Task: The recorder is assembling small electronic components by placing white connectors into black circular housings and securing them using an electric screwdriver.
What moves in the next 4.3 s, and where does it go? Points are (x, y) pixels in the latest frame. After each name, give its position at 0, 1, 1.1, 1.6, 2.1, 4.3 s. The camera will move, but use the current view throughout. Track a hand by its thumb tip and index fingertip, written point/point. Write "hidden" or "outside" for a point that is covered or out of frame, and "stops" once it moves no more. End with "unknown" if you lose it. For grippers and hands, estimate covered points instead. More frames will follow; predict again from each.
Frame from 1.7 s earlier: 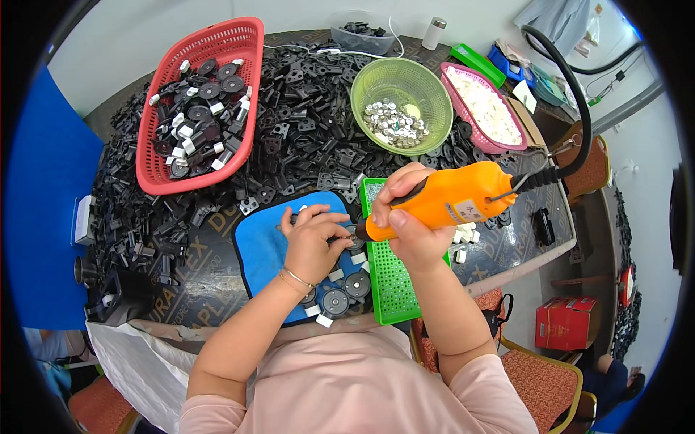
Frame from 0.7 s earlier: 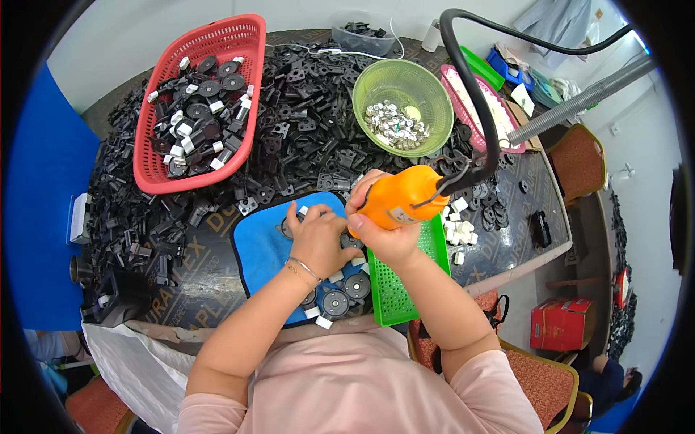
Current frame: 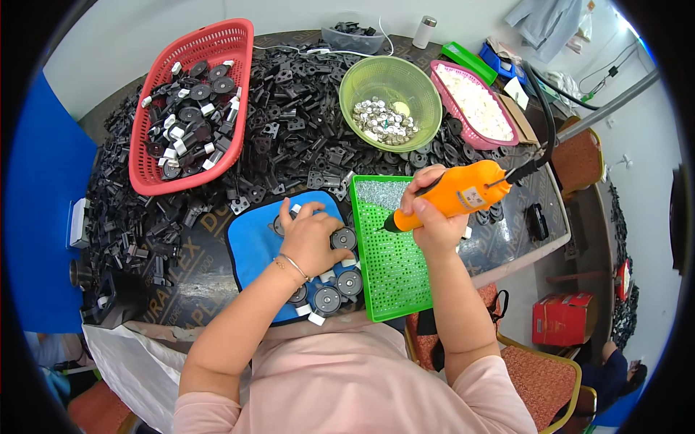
orange electric screwdriver: (454, 194) (470, 188) (454, 179) (367, 169) (352, 170) (366, 195)
left hand: (346, 257)/(338, 232) (315, 245)/(311, 215) (314, 244)/(311, 215) (313, 244)/(316, 215) (313, 245)/(313, 218) (325, 243)/(321, 217)
right hand: (413, 202)/(424, 181) (428, 193)/(438, 170) (406, 188)/(418, 160) (317, 185)/(327, 163) (305, 190)/(311, 168) (317, 214)/(326, 196)

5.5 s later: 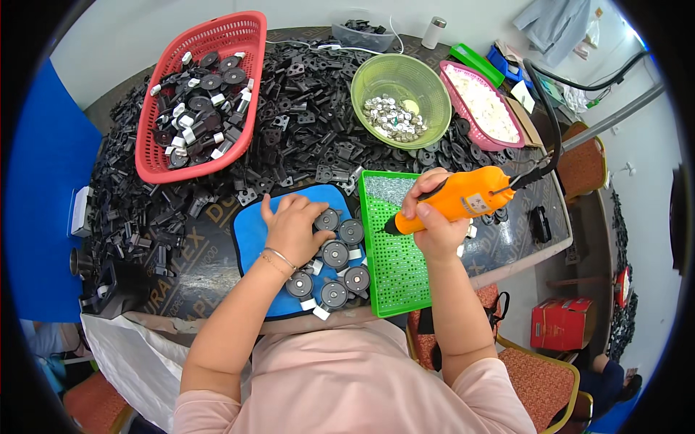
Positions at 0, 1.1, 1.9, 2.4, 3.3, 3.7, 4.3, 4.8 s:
orange electric screwdriver: (456, 199) (313, 164) (464, 165) (459, 189) (457, 192) (439, 187) (339, 180) (465, 184)
black round housing with white connector: (326, 220) (265, 215) (326, 218) stops
left hand: (328, 238)/(325, 210) (307, 236)/(295, 210) (309, 235)/(297, 203) (305, 240)/(301, 206) (305, 243)/(302, 211) (306, 244)/(304, 212) (307, 243)/(307, 215) (299, 242)/(289, 204)
right hand: (417, 207)/(426, 185) (271, 190)/(277, 166) (422, 173)/(430, 148) (423, 194)/(434, 175) (426, 197)/(435, 180) (374, 200)/(391, 172) (290, 214)/(297, 191) (425, 191)/(436, 170)

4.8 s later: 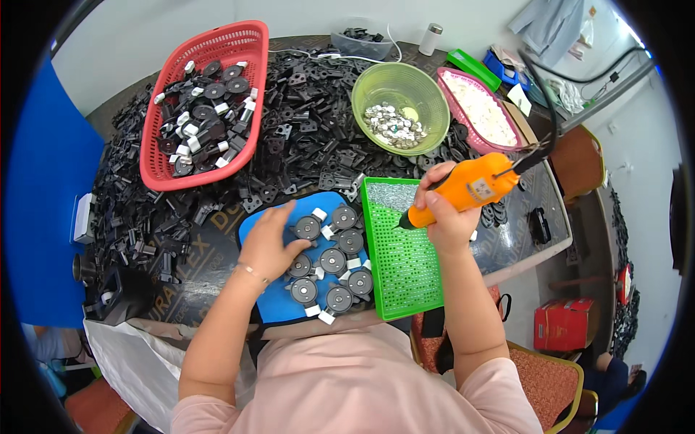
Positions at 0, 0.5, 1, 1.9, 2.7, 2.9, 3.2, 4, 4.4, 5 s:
orange electric screwdriver: (465, 188) (463, 193) (479, 200) (370, 192) (429, 204) (439, 203) (438, 207) (429, 213) (363, 199) (335, 206)
left hand: (304, 248)/(294, 211) (299, 282)/(294, 249) (306, 271)/(305, 241) (315, 272)/(308, 243) (308, 253)/(312, 244) (310, 255)/(315, 244) (317, 260)/(315, 237) (315, 262)/(307, 238) (317, 266)/(295, 239) (320, 265)/(301, 247)
right hand: (427, 196)/(437, 175) (429, 197)/(439, 180) (440, 205)/(446, 181) (315, 217)/(322, 193) (371, 225)/(378, 192) (396, 219)/(399, 187) (399, 225)/(401, 189) (386, 232)/(388, 198) (312, 220)/(320, 197) (292, 233)/(295, 211)

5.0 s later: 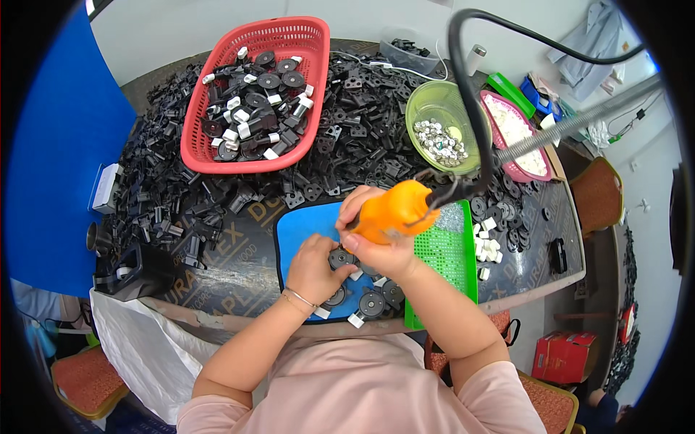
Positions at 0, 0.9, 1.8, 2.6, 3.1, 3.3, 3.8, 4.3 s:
orange electric screwdriver: (391, 214) (513, 227) (459, 236) (442, 214) (515, 236) (516, 239) (514, 239) (478, 262)
left hand: (354, 269)/(337, 249) (347, 283)/(338, 247) (354, 281)/(345, 252) (359, 280)/(347, 253) (332, 317)/(324, 275) (333, 309)/(329, 276) (343, 305)/(337, 273) (347, 302)/(341, 270)
right hand: (344, 235)/(351, 213) (484, 226)/(494, 210) (403, 246)/(414, 220) (395, 244)/(397, 208) (490, 236)/(497, 219) (488, 239)/(498, 222) (491, 238)/(498, 223) (438, 278)/(445, 247)

